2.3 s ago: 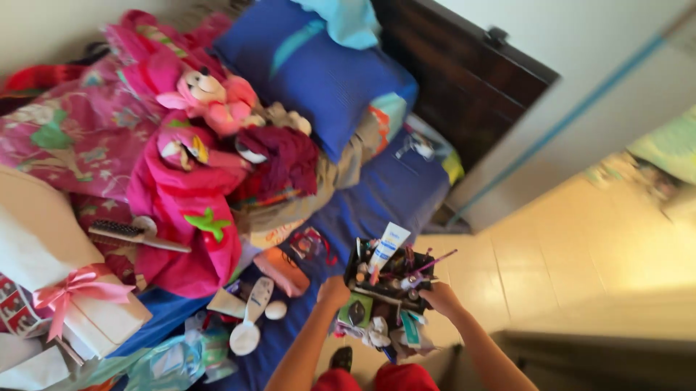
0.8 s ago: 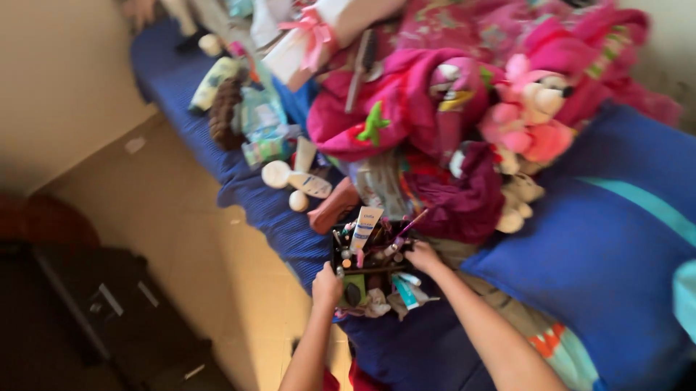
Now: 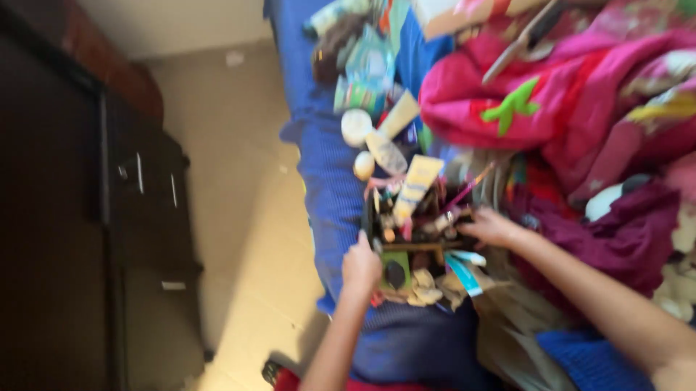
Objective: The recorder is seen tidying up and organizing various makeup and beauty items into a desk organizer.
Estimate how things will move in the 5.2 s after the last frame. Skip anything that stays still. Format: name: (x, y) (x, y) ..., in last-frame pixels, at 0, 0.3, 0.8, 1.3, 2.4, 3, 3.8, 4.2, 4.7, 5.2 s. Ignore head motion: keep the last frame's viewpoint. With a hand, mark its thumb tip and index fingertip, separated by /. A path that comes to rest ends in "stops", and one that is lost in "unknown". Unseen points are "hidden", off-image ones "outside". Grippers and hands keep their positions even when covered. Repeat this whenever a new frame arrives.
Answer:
black makeup organizer: (419, 244) (423, 245) (428, 244) (425, 248) (465, 247) stops
maroon garment: (604, 244) (604, 244) (604, 244) outside outside outside outside outside outside outside
panda plush toy: (647, 223) (647, 223) (647, 223) outside outside outside outside stops
red patterned knit cloth: hidden (552, 187) (552, 187) (600, 208) (586, 190) (658, 189) (630, 160) (602, 159) (608, 161) (665, 126)
left hand: (374, 242)/(361, 233) (381, 252)/(370, 248) (386, 251)/(374, 255) (385, 252)/(374, 253) (587, 270)/(622, 236) (609, 157)/(620, 143) (593, 229)/(597, 201) (598, 239)/(601, 209) (597, 231)/(600, 201) (594, 239)/(596, 210)
right hand: (457, 229)/(451, 220) (469, 238)/(461, 234) (481, 224)/(482, 217) (627, 194)/(613, 177) (618, 284)/(630, 253) (653, 156)/(650, 146) (645, 161)/(667, 159) (665, 168)/(672, 153) (672, 147)/outside (638, 155)/(635, 137)

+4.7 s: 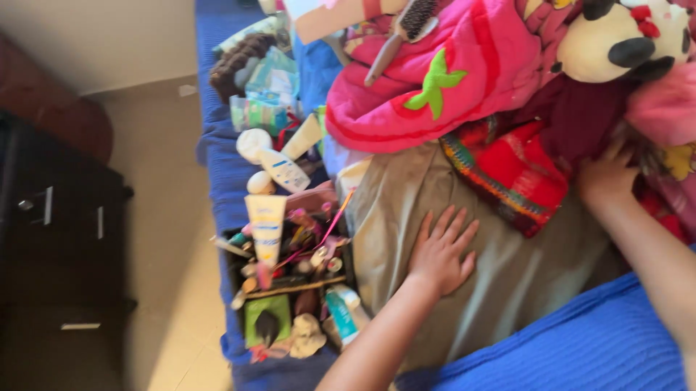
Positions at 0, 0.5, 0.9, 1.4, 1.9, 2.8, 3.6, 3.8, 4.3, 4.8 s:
maroon garment: (582, 119) (575, 109) (550, 105) stops
red patterned knit cloth: (509, 174) (542, 132) (553, 136) (541, 151) stops
blue waffle pillow: (582, 348) (582, 348) (582, 348) (595, 372) (638, 369) outside stops
beige fabric piece: (346, 324) (346, 324) (346, 324) (346, 324) (346, 324) (358, 319) (358, 322) (357, 331) (368, 309) (375, 314)
left hand: (472, 254)/(473, 219) (473, 262)/(472, 229) (477, 255)/(478, 224) outside outside (341, 328)/(340, 323) (341, 351)/(336, 345) (344, 348)/(337, 340) (355, 320)/(355, 297) (342, 318)/(337, 310)
right hand: (576, 156)/(603, 130) (535, 166)/(534, 147) (521, 159)/(525, 140) (491, 283)/(466, 252) (494, 317)/(457, 288) (374, 315)/(376, 308) (389, 308)/(391, 300) (379, 325)/(382, 319) (371, 295)/(371, 286) (393, 270)/(393, 258)

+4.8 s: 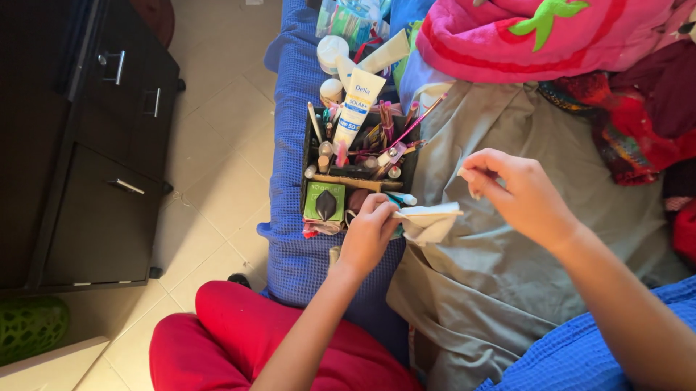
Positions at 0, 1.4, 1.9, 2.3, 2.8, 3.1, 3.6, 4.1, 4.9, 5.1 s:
beige fabric piece: (428, 222) (513, 166) (500, 161) (492, 154) (499, 155) (507, 162) (503, 158) (504, 156) (580, 115) (580, 115)
left hand: (398, 218)/(395, 210) (367, 336)/(372, 334) unknown
right hand: (471, 175)/(470, 168) (546, 161)/(545, 157) (521, 155)/(524, 153) (514, 143)/(517, 141) (524, 143)/(525, 140) (534, 161)/(526, 156) (524, 167)/(525, 158) (527, 160)/(525, 153) (521, 151)/(524, 131) (525, 149)/(529, 132)

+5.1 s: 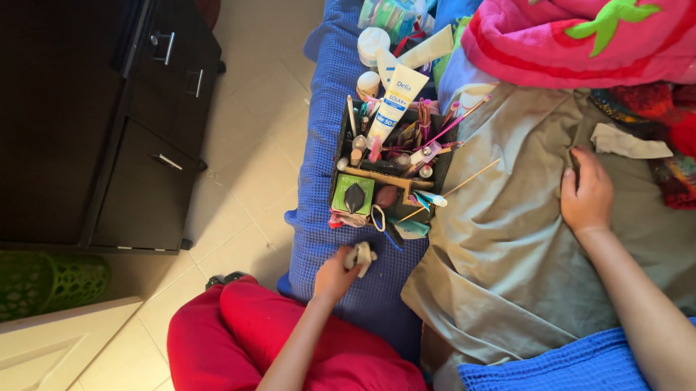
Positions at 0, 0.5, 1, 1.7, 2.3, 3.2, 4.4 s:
cream fabric headband: (360, 257) (387, 257) (382, 255) (620, 124) (614, 148) stops
black leaf-shaped hair clip: (355, 197) (355, 197) (355, 197) (355, 197) (360, 198) (452, 172) (613, 165)
left hand: (362, 266)/(349, 248) (382, 267)/(385, 249) (368, 256)/(371, 243) (344, 258)/(341, 223) (361, 212)/(352, 193) (383, 231)/(368, 186) (358, 218)/(357, 202)
right hand: (568, 170)/(575, 152) (429, 254)/(411, 236) (422, 245)/(415, 233) (669, 127)/(678, 125) (479, 177)/(487, 143) (478, 157)/(445, 152) (523, 157)/(517, 130)

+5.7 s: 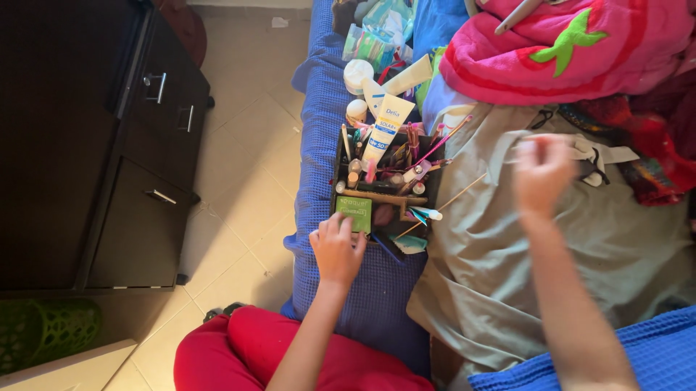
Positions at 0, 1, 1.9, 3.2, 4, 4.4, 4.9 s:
stack of green packets: (353, 213) (353, 213) (357, 213) (369, 217) (543, 198) (555, 179) (557, 179)
pale hair tie: (538, 141) (564, 173) (564, 173) (564, 173) (564, 173) hidden hidden
left hand: (362, 232)/(351, 216) (367, 229)/(345, 215) (372, 231)/(347, 202) (385, 228)/(349, 193) (361, 235)/(363, 218) (382, 229)/(374, 212) (365, 220)/(364, 209)
right hand: (527, 144)/(532, 145) (514, 168)/(517, 158) (399, 222)/(396, 224) (368, 235)/(373, 188) (534, 214)/(552, 173) (538, 190)/(565, 164) (539, 189)/(566, 163)

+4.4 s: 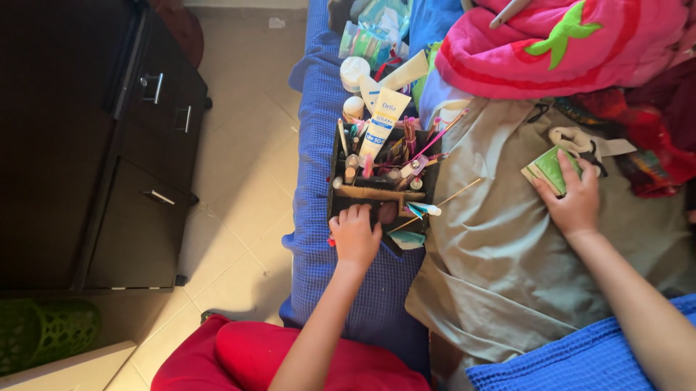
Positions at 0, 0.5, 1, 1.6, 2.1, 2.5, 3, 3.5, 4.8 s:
black makeup organizer: (383, 187) (383, 187) (383, 187) (383, 187) (383, 187) (383, 187) (374, 183) (365, 170) (357, 161)
stack of green packets: (551, 171) (553, 170) (552, 171) (565, 164) stops
left hand: (379, 223)/(371, 206) (363, 214)/(361, 203) (370, 219)/(360, 196) (374, 234)/(364, 211) (340, 229)/(328, 209) (327, 219)/(326, 213) (334, 203)/(316, 207) (333, 211)/(321, 187) (315, 202)/(319, 178)
right hand: (534, 182)/(561, 155) (536, 181)/(562, 155) (535, 183)/(563, 157) (546, 176)/(575, 154) (503, 212)/(496, 194) (501, 208)/(496, 193) (499, 206)/(492, 192) (498, 206)/(496, 189) (398, 242)/(409, 232)

